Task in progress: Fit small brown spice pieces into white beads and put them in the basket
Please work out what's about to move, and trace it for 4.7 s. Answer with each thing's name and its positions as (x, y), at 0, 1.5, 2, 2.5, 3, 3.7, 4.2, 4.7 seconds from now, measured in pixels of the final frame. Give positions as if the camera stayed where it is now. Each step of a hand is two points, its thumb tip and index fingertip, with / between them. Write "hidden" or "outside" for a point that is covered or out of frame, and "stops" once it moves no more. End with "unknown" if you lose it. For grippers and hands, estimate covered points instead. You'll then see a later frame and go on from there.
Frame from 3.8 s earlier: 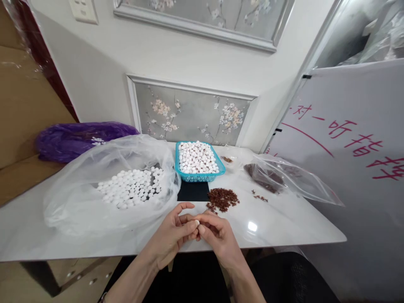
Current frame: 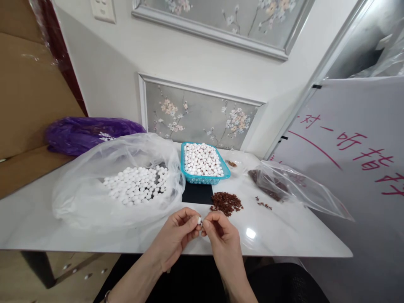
white bead: (199, 221) (204, 231) (205, 231) (201, 220) (201, 223) (208, 194) hidden hidden
small brown spice piece: (203, 223) (205, 234) hidden hidden hidden hidden hidden hidden
left hand: (200, 217)/(199, 224) (205, 228)/(200, 214) (206, 228)/(201, 215) (198, 216)/(202, 219) (202, 230)/(203, 219) (209, 191)/(211, 195) unknown
right hand: (205, 220)/(206, 230) (206, 231)/(196, 226) (205, 231)/(197, 226) (225, 217)/(222, 213) (223, 216)/(220, 210) (228, 216)/(224, 215) (223, 220)/(220, 218) (222, 219)/(219, 218)

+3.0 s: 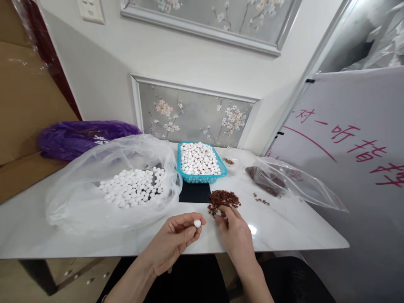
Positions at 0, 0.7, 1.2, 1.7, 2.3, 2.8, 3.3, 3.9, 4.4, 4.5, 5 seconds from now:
white bead: (197, 223) (203, 194) hidden hidden hidden hidden hidden hidden hidden hidden hidden
white bead: hidden hidden hidden hidden hidden (159, 201) (165, 208) (167, 204) (178, 206) (183, 208) (193, 218)
left hand: (198, 230)/(200, 218) (205, 191)/(207, 194) unknown
right hand: (221, 215)/(218, 209) (226, 215)/(222, 213) (221, 218)/(218, 216) (220, 218)/(217, 217) (221, 218)/(218, 215) (222, 219)/(221, 215) (222, 220)/(217, 217) (224, 219)/(220, 218) (226, 218)/(222, 216) (226, 218)/(222, 217) (219, 223)/(216, 231)

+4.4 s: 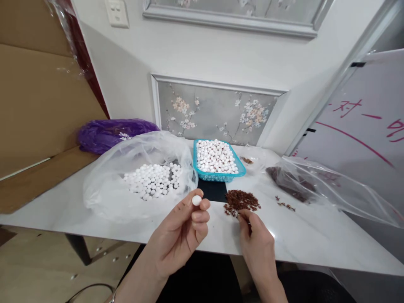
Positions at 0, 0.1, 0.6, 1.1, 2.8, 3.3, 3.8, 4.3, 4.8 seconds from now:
white bead: (196, 200) (201, 203) (211, 214) (213, 219) (90, 97) hidden hidden hidden hidden
small brown spice piece: hidden hidden (231, 223) (223, 225) hidden hidden (201, 240) (214, 228) (218, 226)
left hand: (196, 203)/(199, 195) (199, 206)/(201, 196) (210, 216)/(211, 212) (212, 216)/(216, 219) (95, 101)/(93, 95) (142, 151)/(146, 147) (136, 183)/(139, 185) (205, 222)/(207, 218) (211, 216)/(216, 225)
right hand: (244, 218)/(240, 215) (244, 218)/(239, 216) (238, 222)/(236, 230) (228, 229)/(229, 238) unknown

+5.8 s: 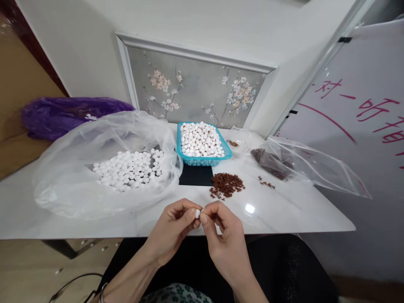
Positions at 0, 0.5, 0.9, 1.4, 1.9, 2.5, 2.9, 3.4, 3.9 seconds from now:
white bead: (197, 213) (197, 211) (199, 216) (200, 217) (200, 201) hidden hidden hidden hidden
white bead: hidden hidden hidden hidden hidden hidden hidden (135, 166) (202, 203)
left hand: (197, 209)/(200, 214) (197, 207)/(198, 202) (200, 213)/(197, 201) (202, 214)/(197, 205) (200, 201)/(198, 200) (203, 142)/(197, 134) (134, 179)/(140, 178) (138, 166)/(145, 164) (203, 200)/(206, 207)
right hand: (204, 217)/(204, 225) (207, 214)/(198, 203) (205, 219)/(192, 212) (205, 217)/(193, 214) (233, 195)/(226, 190) (229, 200)/(224, 200) (231, 200)/(228, 193) (228, 201)/(223, 201) (214, 208)/(212, 215)

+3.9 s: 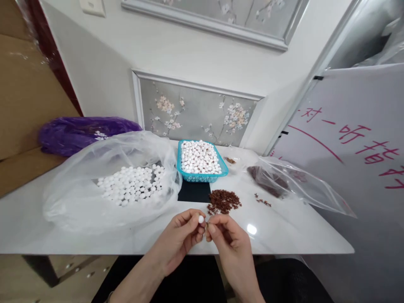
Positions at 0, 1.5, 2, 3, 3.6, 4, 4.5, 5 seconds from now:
white bead: (201, 219) (198, 221) (199, 221) (200, 219) (203, 223) (202, 224) (203, 209) hidden
left hand: (202, 215)/(204, 223) (199, 221)/(197, 218) (198, 220)/(200, 220) (199, 218)/(198, 213) (202, 222)/(197, 211) (203, 224)/(198, 217) (202, 210)/(202, 205) (201, 161)/(201, 159)
right hand: (211, 224)/(209, 231) (207, 225)/(204, 231) (208, 225)/(206, 232) (206, 221)/(201, 212) (206, 225)/(195, 217) (208, 225)/(195, 223) (221, 222)/(212, 212) (216, 227)/(211, 221)

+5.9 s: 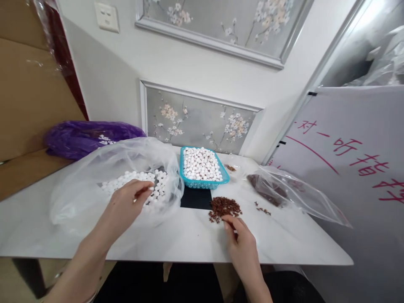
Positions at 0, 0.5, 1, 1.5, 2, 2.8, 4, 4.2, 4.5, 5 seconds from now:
white bead: hidden (195, 221) (195, 221) (195, 223) (196, 225) (197, 228) (198, 229) (200, 229) (201, 232) (202, 232)
small brown spice piece: hidden hidden (217, 227) (207, 235) (204, 231) (202, 231) (202, 235) stops
left hand: (153, 192)/(155, 188) (195, 221)/(198, 219) (194, 219)/(198, 217) (194, 220)/(197, 221) (195, 226)/(200, 221) (196, 231)/(198, 222) (199, 234)/(198, 230) (200, 232)/(201, 220) (203, 235)/(199, 219) (205, 236)/(201, 225)
right hand: (228, 223)/(223, 219) (224, 221)/(220, 224) (223, 227)/(221, 226) (210, 232)/(208, 233) (210, 230)/(208, 232) (207, 234)/(206, 239) (203, 232)/(206, 234) (206, 236)/(198, 221) (205, 238)/(195, 225) (206, 237)/(196, 227)

